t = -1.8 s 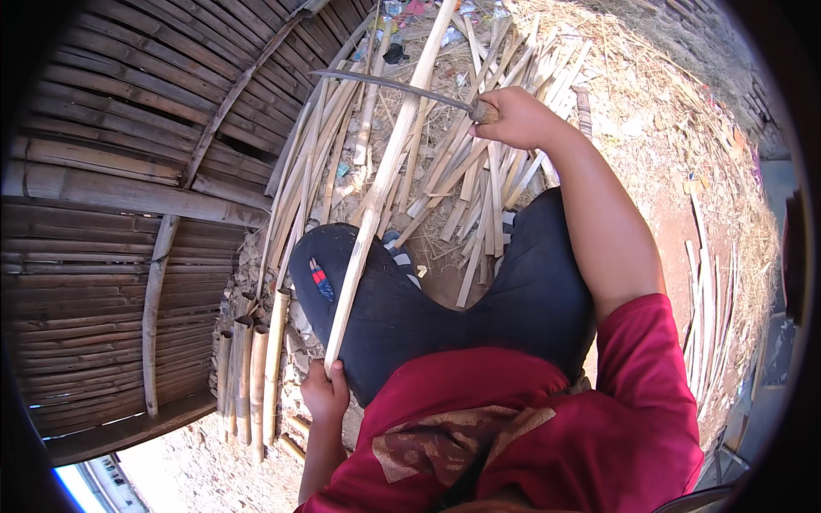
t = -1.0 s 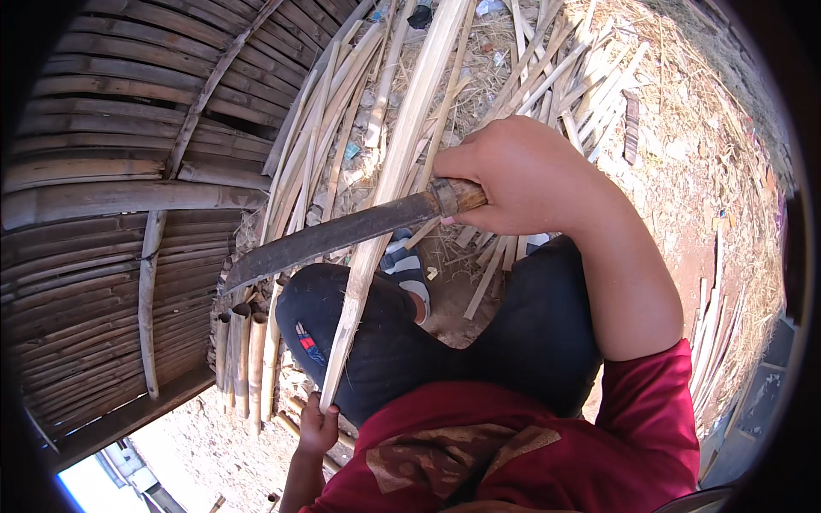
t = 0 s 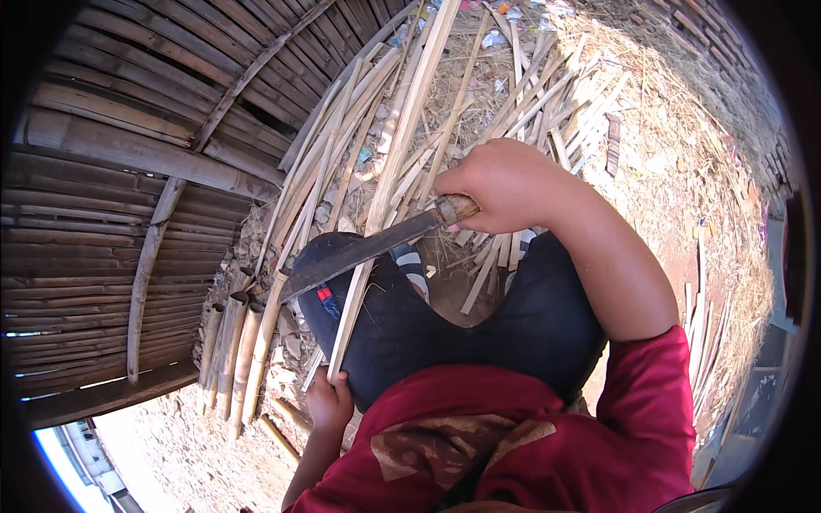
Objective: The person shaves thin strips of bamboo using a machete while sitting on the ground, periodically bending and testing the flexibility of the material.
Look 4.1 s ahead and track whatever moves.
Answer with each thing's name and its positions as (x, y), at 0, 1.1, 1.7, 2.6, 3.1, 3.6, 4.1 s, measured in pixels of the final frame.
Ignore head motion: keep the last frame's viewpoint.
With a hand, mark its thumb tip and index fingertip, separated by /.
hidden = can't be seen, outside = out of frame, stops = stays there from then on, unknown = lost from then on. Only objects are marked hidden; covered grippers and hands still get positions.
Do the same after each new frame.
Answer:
machete with wooden handle: (385, 240) (382, 191) (372, 196) (385, 165) (382, 173) (386, 166) (395, 140)
long pale bamboo strip: (387, 183) (362, 189) (352, 180) (361, 186) (369, 191) (378, 194) (371, 193)
right hand: (461, 217)/(466, 188) (456, 207)/(457, 186) (451, 197)/(450, 177) (461, 193)/(458, 177) (461, 195)/(455, 181) (468, 182)/(462, 173) (476, 170)/(470, 157)

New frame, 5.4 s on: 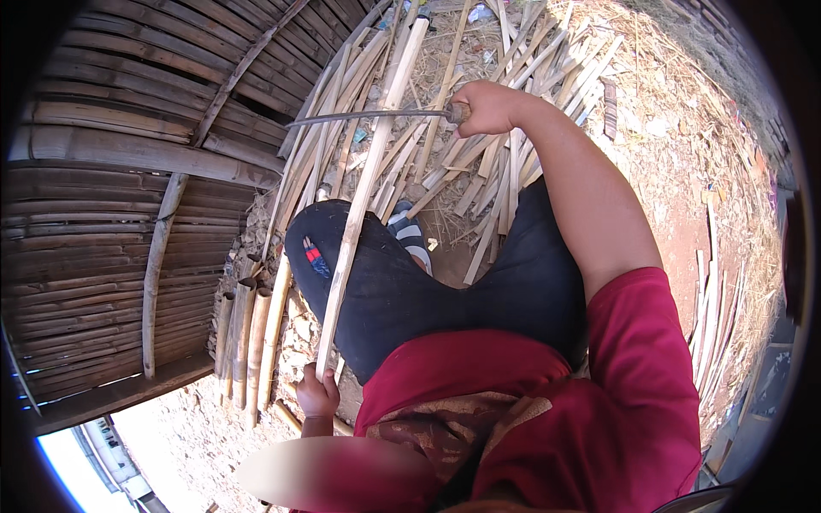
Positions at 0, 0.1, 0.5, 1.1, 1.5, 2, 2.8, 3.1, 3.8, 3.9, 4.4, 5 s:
machete with wooden handle: (382, 113) (374, 116) (384, 102) (379, 88) (401, 51) (421, 13) (359, 189) (351, 143) (373, 87) (402, 51) (378, 82) (357, 155)
long pale bamboo strip: (364, 187) (357, 190) (358, 190) (350, 185) (357, 186) (359, 185) (350, 174) (349, 175) (359, 173) stops
right hand: (454, 142)/(453, 130) (452, 136)/(450, 123) (462, 128)/(457, 115) (456, 113)/(453, 102) (466, 96)/(469, 83) (469, 80)/(477, 69) (438, 162)/(433, 144) (434, 146)/(427, 128) (454, 117)/(446, 104) (467, 99)/(462, 85) (451, 120)/(451, 108) (443, 155)/(435, 142)

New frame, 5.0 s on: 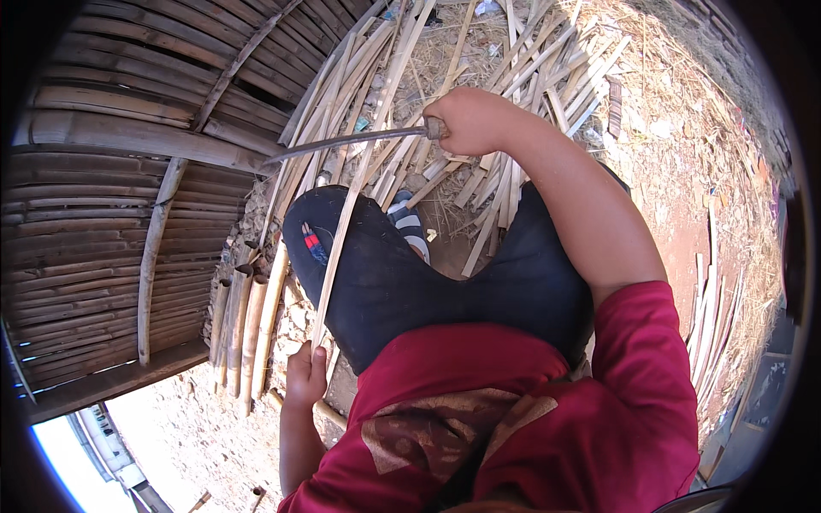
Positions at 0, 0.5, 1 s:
machete with wooden handle: (362, 137) (365, 129) (365, 162)
long pale bamboo strip: (366, 156) (368, 165) (362, 173)

